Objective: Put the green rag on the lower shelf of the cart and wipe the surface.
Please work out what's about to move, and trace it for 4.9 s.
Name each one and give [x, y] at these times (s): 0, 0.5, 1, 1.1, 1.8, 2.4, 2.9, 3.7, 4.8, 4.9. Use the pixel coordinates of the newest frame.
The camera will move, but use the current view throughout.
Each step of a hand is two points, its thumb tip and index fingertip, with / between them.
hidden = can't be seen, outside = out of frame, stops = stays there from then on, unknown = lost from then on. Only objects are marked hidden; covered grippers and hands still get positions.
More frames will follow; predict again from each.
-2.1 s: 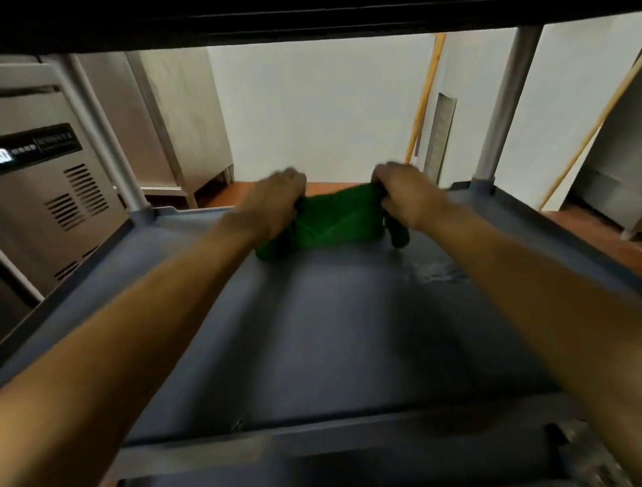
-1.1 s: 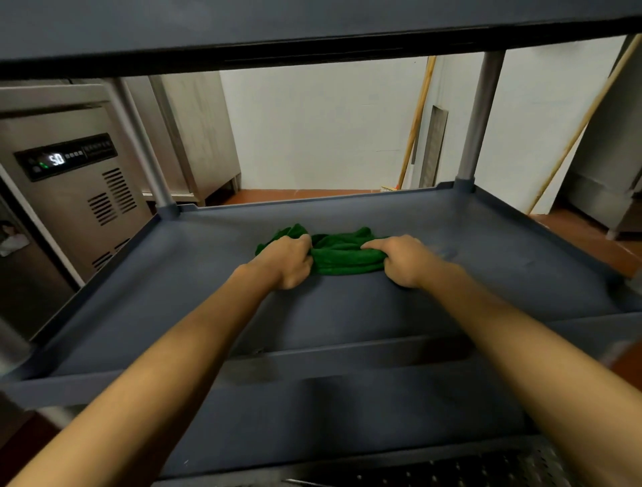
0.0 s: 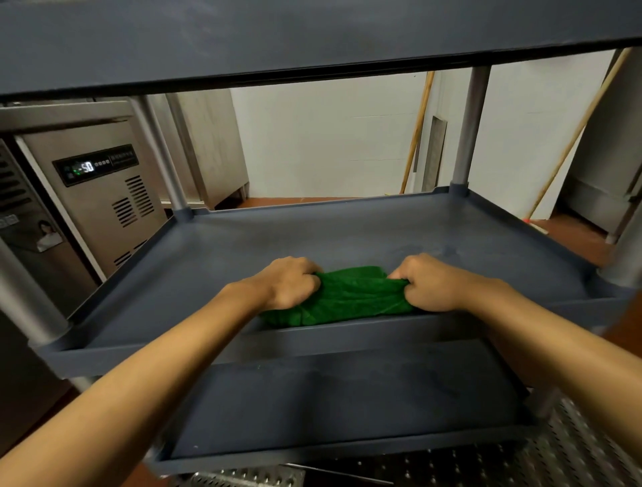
green rag: [349, 295] [353, 276] [388, 197] [399, 176] [435, 234] [434, 246] [440, 269] [437, 295] [255, 277] [241, 278]
left hand: [313, 278]/[315, 294] [309, 250]/[312, 263] [341, 161]/[352, 159] [355, 146]/[361, 143] [413, 233]/[413, 234] [409, 245]/[409, 252] [407, 264]/[415, 264] [409, 276]/[404, 279] [222, 277]/[225, 285] [205, 278]/[213, 284]
right hand: [415, 290]/[390, 288] [424, 261]/[428, 268] [445, 159]/[430, 153] [460, 137]/[443, 133] [473, 237]/[454, 224] [476, 244]/[460, 245] [488, 267]/[468, 270] [481, 290]/[480, 301] [267, 280]/[273, 255] [253, 281]/[258, 253]

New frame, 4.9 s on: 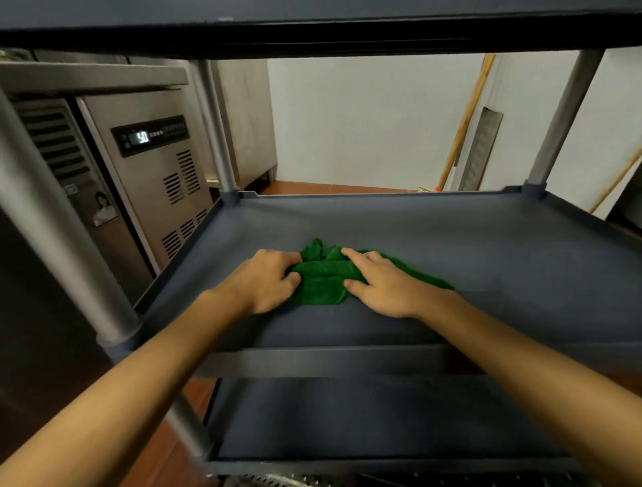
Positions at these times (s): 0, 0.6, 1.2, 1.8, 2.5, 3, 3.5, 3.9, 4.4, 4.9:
green rag: [329, 275] [328, 274] [307, 242] [275, 223] [211, 258] [253, 292] [335, 291] [385, 280] [519, 287] [562, 289]
left hand: [295, 274]/[298, 280] [298, 285]/[289, 281] [268, 276]/[264, 255] [231, 283]/[231, 273] [212, 250]/[212, 242] [205, 245]/[216, 249] [207, 243]/[216, 249] [221, 228]/[223, 243] [251, 222]/[248, 231] [260, 231]/[247, 228]
right hand: [343, 280]/[343, 248] [308, 288]/[346, 256] [328, 245]/[318, 217] [285, 228]/[279, 211] [209, 270]/[210, 273] [272, 295]/[267, 285] [387, 301]/[367, 294] [445, 292]/[425, 288] [605, 306]/[584, 291] [629, 294]/outside

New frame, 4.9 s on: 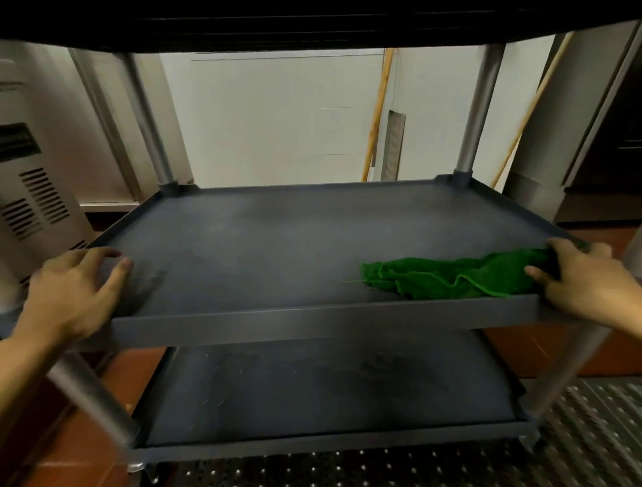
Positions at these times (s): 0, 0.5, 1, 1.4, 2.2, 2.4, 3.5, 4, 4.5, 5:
green rag: [471, 276] [401, 266] [315, 252] [266, 237] [215, 270] [180, 286] outside [146, 484] [258, 427] [290, 407]
left hand: [129, 262]/[115, 260] [136, 258]/[129, 242] [130, 253]/[124, 233] [99, 243]/[102, 220] [69, 239]/[101, 241] [57, 236]/[117, 241] outside outside/[123, 438] [228, 426]/[231, 414] [213, 400]/[237, 391]
right hand: [527, 272]/[549, 250] [415, 239]/[404, 228] [277, 216]/[273, 213] [192, 242]/[185, 246] [141, 299]/[113, 306] [154, 268]/[123, 268] outside outside/[163, 431] [264, 442]/[264, 423] [337, 412]/[338, 367]

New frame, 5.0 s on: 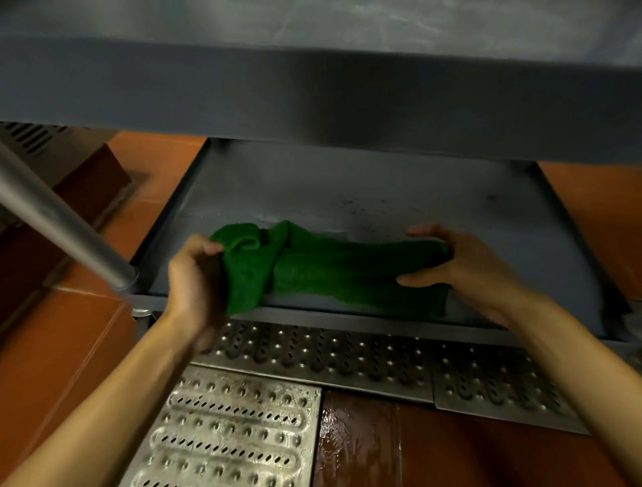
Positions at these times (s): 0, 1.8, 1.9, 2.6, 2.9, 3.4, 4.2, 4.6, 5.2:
green rag: [329, 269] [356, 245] [358, 256] [352, 242] [335, 226] [304, 210] [203, 232] [223, 263] [262, 251]
left hand: [223, 243]/[257, 238] [284, 199]/[279, 188] [285, 223]/[283, 217] [224, 251]/[192, 235] [235, 250]/[192, 227] [233, 246]/[193, 224] [189, 235]/[174, 224] [186, 238]/[187, 228] [237, 234]/[235, 225]
right hand: [396, 286]/[400, 233] [400, 176]/[406, 167] [387, 206]/[385, 189] [345, 250]/[386, 227] [322, 224]/[357, 206] [284, 209]/[307, 187] [205, 241]/[183, 227] [252, 271]/[214, 263] [280, 263]/[287, 234]

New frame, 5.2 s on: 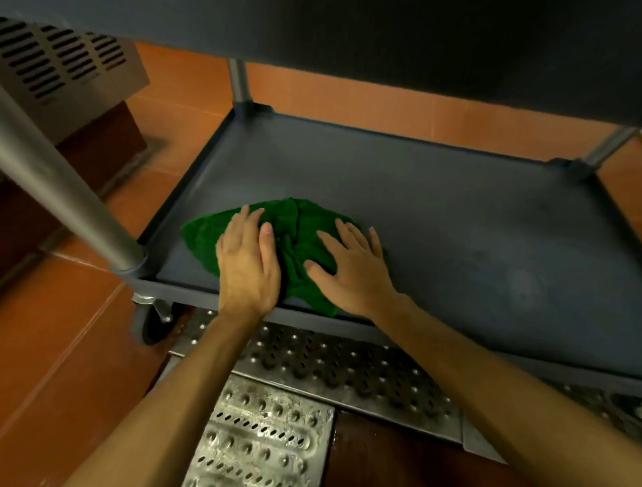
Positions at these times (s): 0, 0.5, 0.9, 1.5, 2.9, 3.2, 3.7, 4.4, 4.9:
green rag: [289, 246] [298, 239] [353, 247] [464, 264] [600, 288] [597, 289] [575, 273] [470, 212] [387, 179]
left hand: [265, 223]/[261, 212] [279, 242]/[261, 217] [284, 244]/[268, 221] [283, 246]/[261, 221] [388, 303]/[379, 280] [386, 302]/[379, 279] [385, 302]/[379, 279] [390, 299]/[386, 276] [244, 245]/[238, 221]
right hand: [309, 262]/[318, 229] [292, 269]/[279, 240] [371, 272]/[350, 241] [488, 290]/[474, 256] [590, 279]/[630, 288] [578, 270]/[616, 276] [540, 246]/[568, 245] [433, 196]/[453, 187] [357, 168]/[372, 158]

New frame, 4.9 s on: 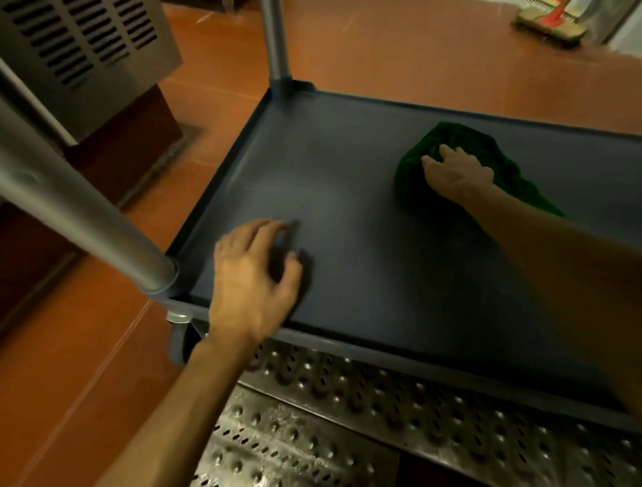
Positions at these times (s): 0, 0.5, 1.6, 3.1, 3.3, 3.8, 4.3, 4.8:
green rag: [463, 169] [384, 134] [278, 187] [553, 254] outside outside outside [566, 349]
left hand: [294, 257]/[287, 226] [325, 260]/[298, 203] [278, 231]/[249, 204] [296, 264]/[264, 229] [296, 265]/[266, 231] [286, 265]/[248, 252] [302, 273]/[266, 248] [298, 270]/[259, 243]
right hand: [426, 156]/[443, 143] [356, 122]/[368, 110] [239, 232]/[227, 221] [579, 293]/[550, 255] outside outside outside [526, 395]/[499, 335]

